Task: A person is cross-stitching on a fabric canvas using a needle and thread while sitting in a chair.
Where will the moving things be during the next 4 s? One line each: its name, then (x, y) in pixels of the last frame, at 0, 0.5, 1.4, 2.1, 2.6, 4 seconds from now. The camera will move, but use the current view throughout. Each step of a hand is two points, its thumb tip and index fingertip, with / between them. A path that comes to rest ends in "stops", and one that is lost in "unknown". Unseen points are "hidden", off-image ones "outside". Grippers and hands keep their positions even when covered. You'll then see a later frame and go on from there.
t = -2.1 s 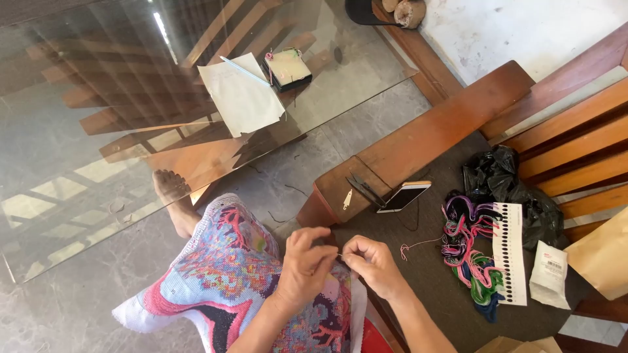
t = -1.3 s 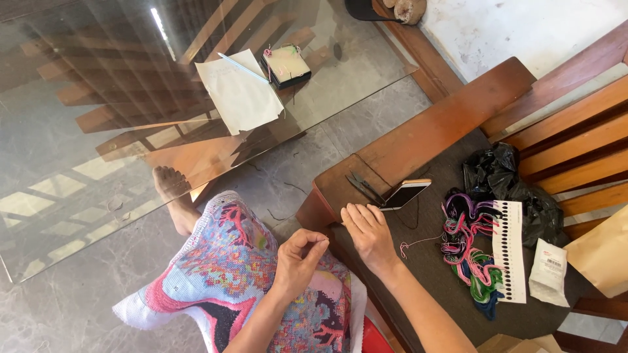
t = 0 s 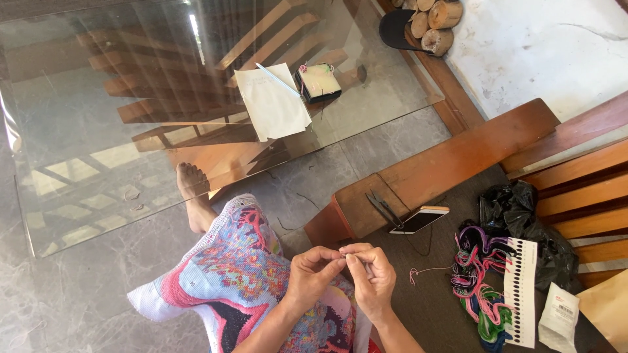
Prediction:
black embroidery thread: (397, 196) (397, 196) (397, 196) (397, 196) (400, 206) (460, 236)
sewing needle: (343, 257) (341, 256) (336, 254) (350, 263) (359, 237) hidden
left hand: (345, 261)/(344, 258) (344, 261)/(342, 259) (338, 259)/(338, 259) (346, 266)/(349, 262) (354, 241)/(359, 237) (399, 209)/(417, 196)
right hand: (351, 257)/(351, 263) (349, 255)/(351, 260) (347, 259)/(347, 265) (402, 262)/(410, 269) (418, 228)/(424, 236) (471, 234)/(471, 238)

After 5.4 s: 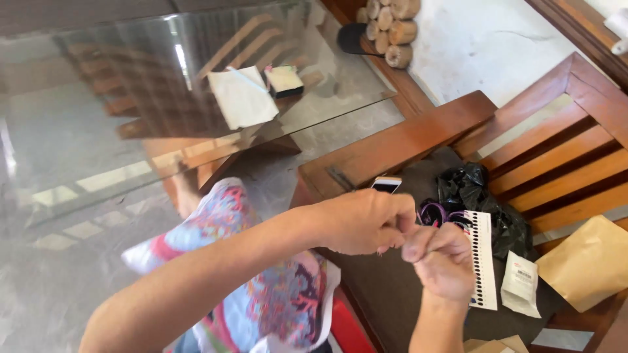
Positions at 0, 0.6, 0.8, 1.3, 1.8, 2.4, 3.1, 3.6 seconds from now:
black embroidery thread: (406, 240) outside outside (241, 318) (216, 277) outside outside (189, 349)
left hand: (398, 240)/(403, 238) outside outside outside outside outside/(167, 345) outside outside
right hand: (426, 259)/(427, 250) outside outside (400, 292)/(405, 300) (346, 224)/(356, 229) outside outside outside

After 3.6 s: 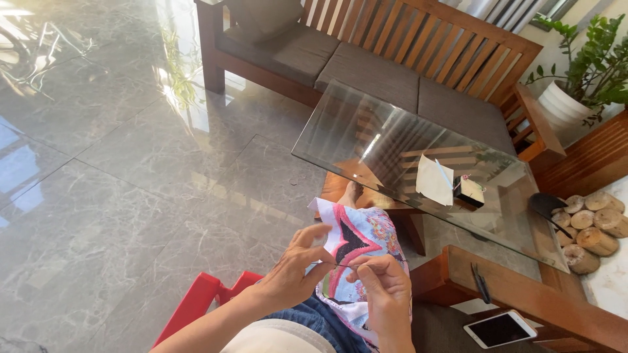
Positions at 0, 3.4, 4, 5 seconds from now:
black embroidery thread: (342, 265) hidden (213, 204) (377, 277)
sewing needle: (336, 264) hidden (269, 164) (382, 273)
right hand: (361, 267)/(361, 268) (488, 278)/(486, 279) (474, 273)/(477, 267) (391, 274)/(390, 274)

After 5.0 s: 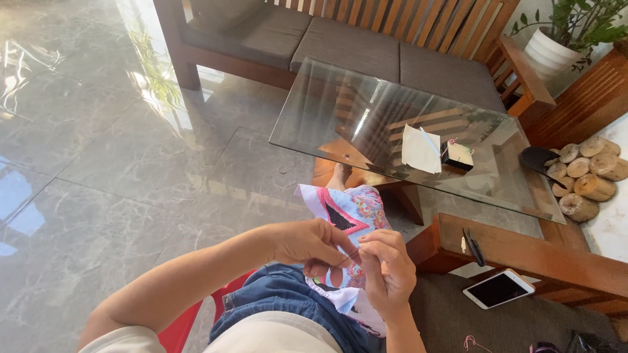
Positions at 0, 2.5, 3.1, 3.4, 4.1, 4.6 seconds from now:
black embroidery thread: (353, 255) (230, 204) (332, 252) (364, 252) (375, 250) (352, 244)
sewing needle: (357, 250) hidden (333, 249) (386, 229) (408, 213) hidden
left hand: (350, 256)/(358, 262) (216, 188)/(222, 193) (324, 252)/(324, 262) (334, 271)/(336, 272) (338, 271)/(337, 272) (319, 214)/(319, 215)

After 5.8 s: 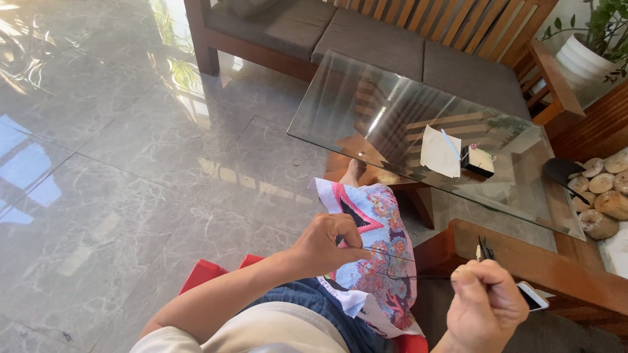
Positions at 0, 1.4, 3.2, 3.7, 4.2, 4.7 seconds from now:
colorful cross-stitch fabric: (376, 245) (376, 245) (353, 239) (337, 203) (304, 228) (303, 225)
black embroidery thread: (397, 258) (394, 258) (259, 270) stops
left hand: (373, 254)/(355, 252) (382, 270)/(360, 261) (323, 246)/(314, 249) (317, 182)/(321, 179) (231, 210)/(240, 207) (255, 279)/(273, 261)
right hand: (460, 276)/(462, 273) (451, 233)/(450, 239) unknown

